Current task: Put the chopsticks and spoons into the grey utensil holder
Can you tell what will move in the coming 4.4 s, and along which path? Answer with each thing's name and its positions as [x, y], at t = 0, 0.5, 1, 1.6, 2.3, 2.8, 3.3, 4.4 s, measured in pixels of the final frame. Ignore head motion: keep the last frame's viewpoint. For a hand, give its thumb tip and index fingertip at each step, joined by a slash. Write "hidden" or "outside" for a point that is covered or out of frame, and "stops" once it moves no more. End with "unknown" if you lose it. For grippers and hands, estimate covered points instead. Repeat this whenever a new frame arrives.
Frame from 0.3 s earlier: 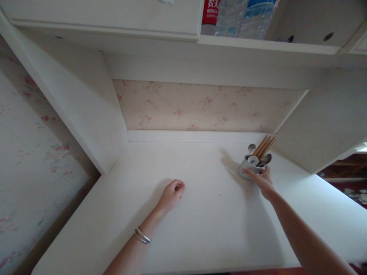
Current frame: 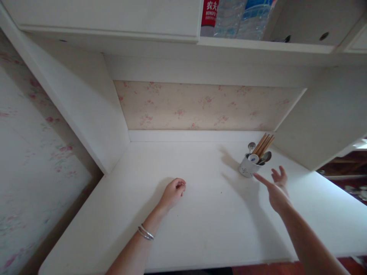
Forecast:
grey utensil holder: [249, 166] [249, 166] [249, 166] [249, 166] [249, 166] [249, 166] hidden [181, 209]
white ceramic spoon: [253, 159] [253, 159] [253, 159] [253, 159] [253, 159] [253, 159] [253, 159] [168, 179]
bunch of chopsticks and spoons: [261, 148] [261, 148] [261, 148] [261, 148] [261, 148] [261, 148] [261, 148] [163, 180]
left hand: [185, 186]/[186, 185] [185, 185]/[186, 184] [185, 188]/[188, 185] [185, 189]/[188, 186] [185, 188]/[188, 186] [186, 188]/[188, 185] [187, 186]/[187, 183] [158, 171]/[170, 173]
right hand: [254, 173]/[278, 166] [198, 181]/[196, 184] [185, 184]/[182, 187] [185, 184]/[181, 188] [185, 184]/[181, 188] [238, 172]/[251, 173] unknown

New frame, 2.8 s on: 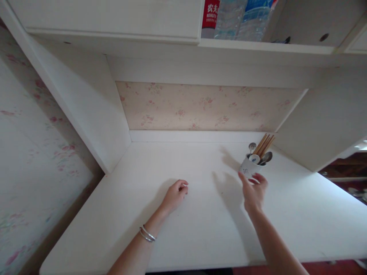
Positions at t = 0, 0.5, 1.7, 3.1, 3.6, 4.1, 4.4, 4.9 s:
grey utensil holder: [250, 167] hidden [182, 208] [190, 204] [190, 206] [195, 185] [189, 160] [173, 142]
white ceramic spoon: [255, 159] [255, 159] [169, 179] hidden hidden hidden hidden [137, 161]
bunch of chopsticks and spoons: [262, 148] [262, 148] [164, 179] [154, 149] [153, 156] [151, 163] stops
left hand: [187, 188]/[189, 185] [188, 185]/[188, 183] [159, 171]/[171, 173] [157, 150]/[153, 148] unknown

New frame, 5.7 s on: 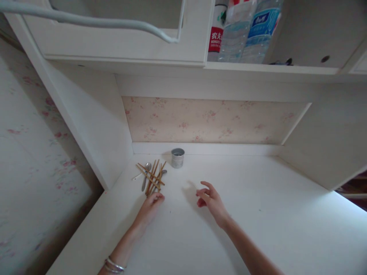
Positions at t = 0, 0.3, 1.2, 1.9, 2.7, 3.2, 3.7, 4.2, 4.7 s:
bunch of chopsticks and spoons: [152, 177] [152, 177] [152, 177] [152, 177] [152, 177] [152, 177] [154, 180] [156, 186] [153, 218]
left hand: [165, 197]/[165, 200] [196, 199]/[192, 211] [204, 202]/[202, 215] [204, 205]/[203, 217] [204, 204]/[203, 217] [190, 191]/[189, 199] [167, 174]/[163, 167] [165, 180]/[163, 172] [162, 208]/[162, 195]
right hand: [198, 189]/[200, 183] [202, 204]/[205, 215] [204, 204]/[203, 213] [204, 206]/[204, 212] [204, 206]/[204, 212] [204, 207]/[204, 211] [202, 207]/[201, 212] [201, 208]/[201, 212] [201, 210]/[201, 215]

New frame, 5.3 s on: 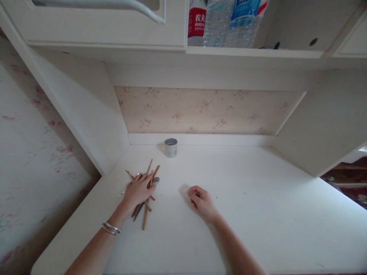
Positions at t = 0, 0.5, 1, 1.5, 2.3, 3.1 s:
grey utensil holder: [171, 147] [171, 147] [170, 148] [181, 165] [190, 184] [190, 184]
left hand: [154, 185]/[153, 175] [154, 179]/[155, 177] [163, 192]/[166, 195] [163, 195]/[166, 199] [164, 193]/[166, 195] [185, 203]/[182, 208]
right hand: [188, 191]/[188, 196] [172, 172]/[172, 167] [171, 148]/[171, 147] [186, 164]/[185, 163] [213, 187]/[209, 185] [204, 191]/[201, 193]

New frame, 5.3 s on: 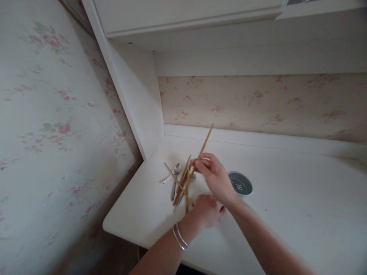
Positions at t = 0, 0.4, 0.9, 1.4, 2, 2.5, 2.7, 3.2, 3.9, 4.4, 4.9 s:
wooden chopstick: [201, 151] [257, 151] [265, 161] [251, 168] [248, 166] stops
wooden chopstick: [178, 183] [178, 183] [178, 183] [178, 183] [178, 183] [182, 185] [182, 185] [201, 160] [246, 153] [247, 166] [244, 164]
left hand: [225, 208]/[225, 209] [227, 208]/[223, 210] [228, 208]/[223, 210] [227, 208]/[222, 211] [224, 203]/[219, 209] [182, 177]/[176, 184] [181, 179]/[177, 185] [201, 158]/[199, 164] [243, 153]/[241, 155] [242, 170]/[241, 172] [254, 194]/[236, 166]
right hand: [198, 162]/[198, 158] [255, 150]/[253, 151] [265, 159]/[261, 160] [246, 172]/[242, 172] [252, 178]/[246, 170] [250, 191]/[253, 176] [244, 193]/[251, 176] [238, 197]/[245, 177] [242, 196]/[243, 178] stops

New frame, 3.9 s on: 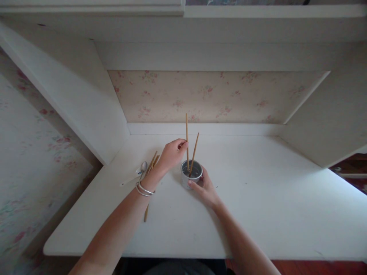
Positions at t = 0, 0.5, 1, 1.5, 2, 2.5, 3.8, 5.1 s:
bunch of chopsticks and spoons: [151, 166] [151, 166] [151, 166] [151, 166] [151, 166] [151, 166] [151, 166] [149, 180]
wooden chopstick: [188, 143] [192, 154] stops
wooden chopstick: [147, 207] [147, 207] [147, 207] [147, 207] [148, 191] [154, 157] [194, 157] [196, 157]
left hand: [187, 143]/[189, 145] [191, 158]/[193, 160] [197, 177]/[187, 155] [199, 184]/[189, 163] [197, 190]/[190, 168] [196, 185]/[193, 171] [200, 188]/[192, 167] [154, 168]/[153, 172]
right hand: [190, 181]/[194, 165] [190, 182]/[194, 164] [190, 182]/[192, 165] [182, 172]/[183, 167] [149, 180]/[148, 175] [157, 155]/[163, 134] [197, 154]/[194, 157] [190, 185]/[196, 167]

